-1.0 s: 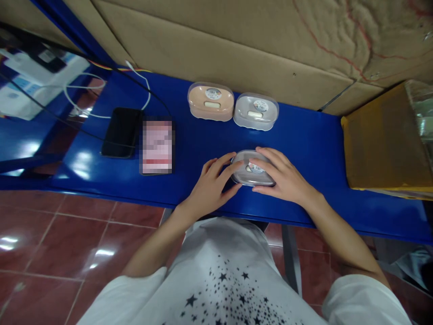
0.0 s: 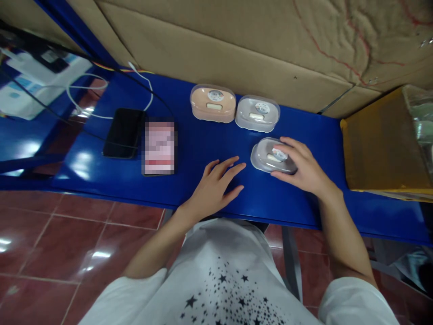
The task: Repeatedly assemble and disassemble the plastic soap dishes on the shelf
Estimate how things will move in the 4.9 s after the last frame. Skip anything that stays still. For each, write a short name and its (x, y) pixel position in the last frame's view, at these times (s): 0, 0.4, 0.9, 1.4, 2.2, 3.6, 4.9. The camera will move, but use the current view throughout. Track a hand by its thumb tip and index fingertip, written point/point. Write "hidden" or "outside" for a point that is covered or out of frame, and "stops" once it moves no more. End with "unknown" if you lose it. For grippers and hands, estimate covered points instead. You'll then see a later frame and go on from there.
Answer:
peach soap dish body: (213, 106) (213, 106) (221, 129) (218, 158) stops
grey soap dish body: (257, 116) (257, 116) (258, 115) (265, 145) (266, 150) stops
grey soap dish body: (272, 157) (304, 132) (316, 142) stops
clear plastic lid with sticker: (214, 98) (214, 98) (221, 124) (218, 153) (222, 106) stops
clear plastic lid with sticker: (258, 110) (258, 110) (261, 110) (267, 141) (259, 110) stops
clear plastic lid with sticker: (273, 153) (303, 128) (316, 123) (316, 123) (316, 123) (310, 112) (302, 117)
cream soap dish base: (214, 107) (214, 107) (214, 131) (214, 158) stops
cream soap dish base: (256, 116) (256, 116) (259, 116) (267, 148) (266, 154) stops
cream soap dish base: (273, 159) (303, 134) (308, 146) stops
left hand: (240, 186)/(246, 166) (237, 159)/(243, 137) (219, 141)/(223, 122) (215, 168)/(223, 145) (226, 122)/(224, 98) (215, 170)/(215, 151) (218, 175)/(217, 151)
right hand: (273, 174)/(273, 147) (300, 142)/(303, 121) (268, 140)/(264, 115) (264, 162)/(265, 132) (256, 127)/(252, 106) (306, 125)/(308, 109) (262, 167)/(258, 137)

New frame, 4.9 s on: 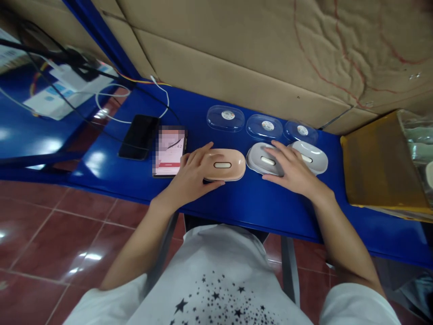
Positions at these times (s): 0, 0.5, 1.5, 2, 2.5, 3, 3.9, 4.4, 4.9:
peach soap dish body: (224, 165) (223, 165) (222, 163) (227, 162) (224, 129) (226, 146) (221, 145) stops
grey soap dish body: (266, 160) (266, 165) (265, 164) (270, 161) (268, 135) (265, 153) stops
grey soap dish body: (311, 158) (311, 158) (311, 158) (311, 158) (311, 158) (311, 158) (309, 167) (317, 164) (310, 171)
cream soap dish base: (308, 160) (308, 160) (308, 160) (308, 160) hidden hidden (308, 172) (310, 189) (310, 189)
left hand: (222, 181)/(223, 159) (225, 181)/(220, 155) (222, 179)/(218, 154) (226, 179)/(222, 150) (220, 147)/(223, 123) (225, 165)/(228, 144) (280, 192)/(290, 176) (300, 201)/(299, 180) (271, 211)/(277, 201)
right hand: (264, 177)/(262, 148) (265, 181)/(262, 155) (265, 180)/(264, 156) (269, 177)/(270, 156) (267, 155)/(268, 131) (265, 169)/(256, 146) (301, 182)/(301, 154) (310, 177)/(312, 153) (304, 186)/(300, 163)

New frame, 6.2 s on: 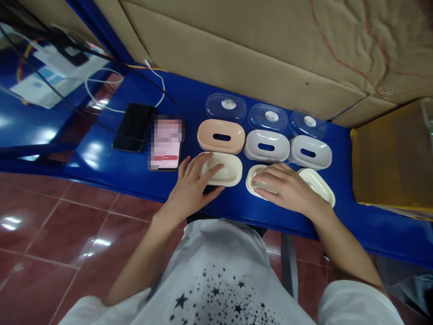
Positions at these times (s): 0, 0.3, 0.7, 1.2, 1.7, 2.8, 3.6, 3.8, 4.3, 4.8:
peach soap dish body: (221, 136) (221, 136) (219, 135) (215, 160) (214, 167) (216, 169) (220, 169) stops
clear plastic lid with sticker: (226, 107) (226, 107) (226, 107) (226, 107) (226, 107) (226, 107) (226, 108) (228, 109) (232, 130) (222, 167)
cream soap dish base: (221, 169) (221, 169) (216, 168) (211, 176) (212, 168) (215, 170) stops
left hand: (220, 184)/(223, 167) (221, 185)/(219, 160) (220, 184)/(211, 152) (219, 182)/(196, 145) (210, 185)/(200, 150) (206, 187)/(195, 156) (211, 186)/(202, 152) (211, 188)/(201, 152) (210, 186)/(194, 149) (211, 190)/(194, 151)
right hand: (256, 190)/(252, 185) (251, 181)/(244, 173) (234, 149)/(225, 147) (238, 178)/(223, 176) (237, 184)/(224, 182) (234, 187)/(240, 160) (232, 126)/(237, 90) (236, 128)/(242, 94) (240, 149)/(244, 116) (233, 188)/(232, 151)

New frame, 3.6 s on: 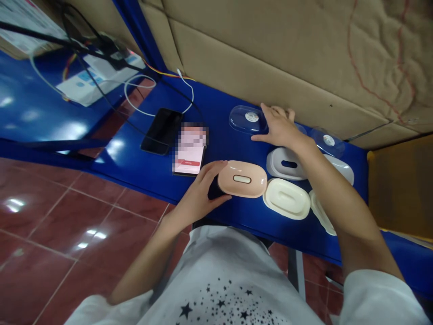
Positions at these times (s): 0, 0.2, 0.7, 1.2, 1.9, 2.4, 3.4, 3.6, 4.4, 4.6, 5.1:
peach soap dish body: (242, 179) (242, 178) (242, 179) (243, 180) (243, 179) (243, 179) (243, 115) stops
clear plastic lid with sticker: (248, 119) (249, 120) (255, 142) (243, 177) (243, 177) (243, 176) (243, 110) stops
cream soap dish base: (242, 180) (241, 179) (241, 180) (241, 180) (240, 179) (240, 179) (243, 117) stops
cream soap dish base: (287, 199) (287, 199) (287, 199) (287, 199) (287, 199) (287, 199) (287, 199) (287, 199) (297, 203) (296, 202) (270, 192)
left hand: (230, 194)/(228, 162) (231, 196)/(227, 161) (231, 195)/(222, 158) (231, 199)/(221, 160) (233, 196)/(225, 161) (232, 195)/(225, 161) (227, 188)/(229, 164) (235, 195)/(240, 171) (276, 213)/(287, 185) (272, 209)/(282, 182) (245, 198)/(250, 163)
right hand: (252, 137)/(261, 103) (255, 139)/(264, 108) (262, 162)/(269, 130) (252, 199)/(255, 163) (250, 199)/(257, 163) (250, 199)/(258, 161) (264, 134)/(272, 106) (303, 172)/(300, 152) (300, 184)/(309, 157) (296, 185)/(307, 155) (292, 184)/(303, 157)

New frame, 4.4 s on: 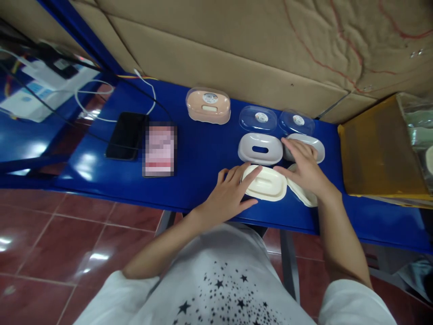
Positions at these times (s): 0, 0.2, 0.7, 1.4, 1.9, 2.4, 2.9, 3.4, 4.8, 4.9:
grey soap dish body: (260, 149) (260, 149) (260, 150) (259, 160) (247, 172) stops
clear plastic lid with sticker: (258, 118) (258, 118) (258, 118) (258, 118) (258, 118) (258, 118) (258, 118) (258, 119) (247, 168) (247, 168)
cream soap dish base: (265, 183) (264, 183) (236, 177) (245, 180) (246, 175) (245, 171) stops
left hand: (256, 199)/(261, 169) (252, 195)/(255, 167) (222, 189)/(219, 154) (232, 187)/(228, 150) (233, 186)/(227, 151) (229, 181)/(229, 155) (228, 181)/(229, 157) (232, 186)/(230, 155) (233, 186)/(228, 152) (233, 186)/(228, 152)
right hand: (275, 167)/(280, 139) (271, 168)/(278, 137) (268, 168)/(276, 140) (268, 178)/(273, 150) (256, 193)/(263, 162) (251, 189)/(262, 159) (250, 190)/(262, 160) (268, 134)/(270, 109) (251, 190)/(250, 151) (252, 191)/(250, 152)

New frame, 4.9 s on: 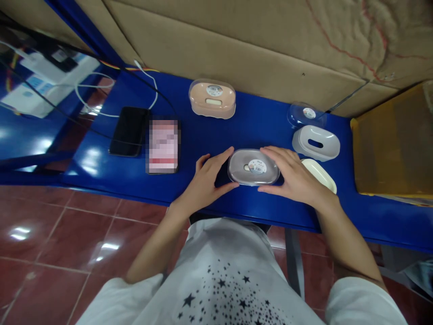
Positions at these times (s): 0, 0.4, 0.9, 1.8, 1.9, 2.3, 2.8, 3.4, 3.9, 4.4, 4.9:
grey soap dish body: (253, 168) (254, 168) (252, 167) (260, 114) (263, 110) (259, 108) stops
grey soap dish body: (316, 144) (316, 144) (316, 144) (316, 144) (316, 144) (316, 144) (316, 144) (303, 141) (269, 152) (267, 154) (267, 156)
clear plastic lid with sticker: (254, 165) (255, 166) (253, 164) (261, 109) (264, 104) (260, 103) stops
cream soap dish base: (251, 168) (252, 168) (249, 166) (257, 115) (258, 114) (258, 110) stops
cream soap dish base: (321, 176) (321, 176) (321, 176) (321, 176) (321, 176) (316, 180) (276, 171) (270, 157) (265, 157) stops
left hand: (239, 184)/(234, 149) (238, 182)/(237, 152) (237, 182)/(237, 152) (261, 127)/(257, 98) (272, 125)/(270, 97) (245, 172)/(251, 147) (252, 182)/(271, 149) (252, 169)/(260, 133) (254, 169)/(260, 123) (253, 168)/(258, 127) (250, 170)/(261, 136)
right hand: (258, 189)/(257, 149) (262, 190)/(260, 149) (289, 180)/(293, 137) (297, 167)/(295, 147) (302, 164)/(302, 145) (307, 187)/(309, 163) (291, 172)/(287, 147) (300, 166)/(318, 127) (275, 174)/(282, 137) (273, 175)/(280, 137) (272, 177)/(278, 139)

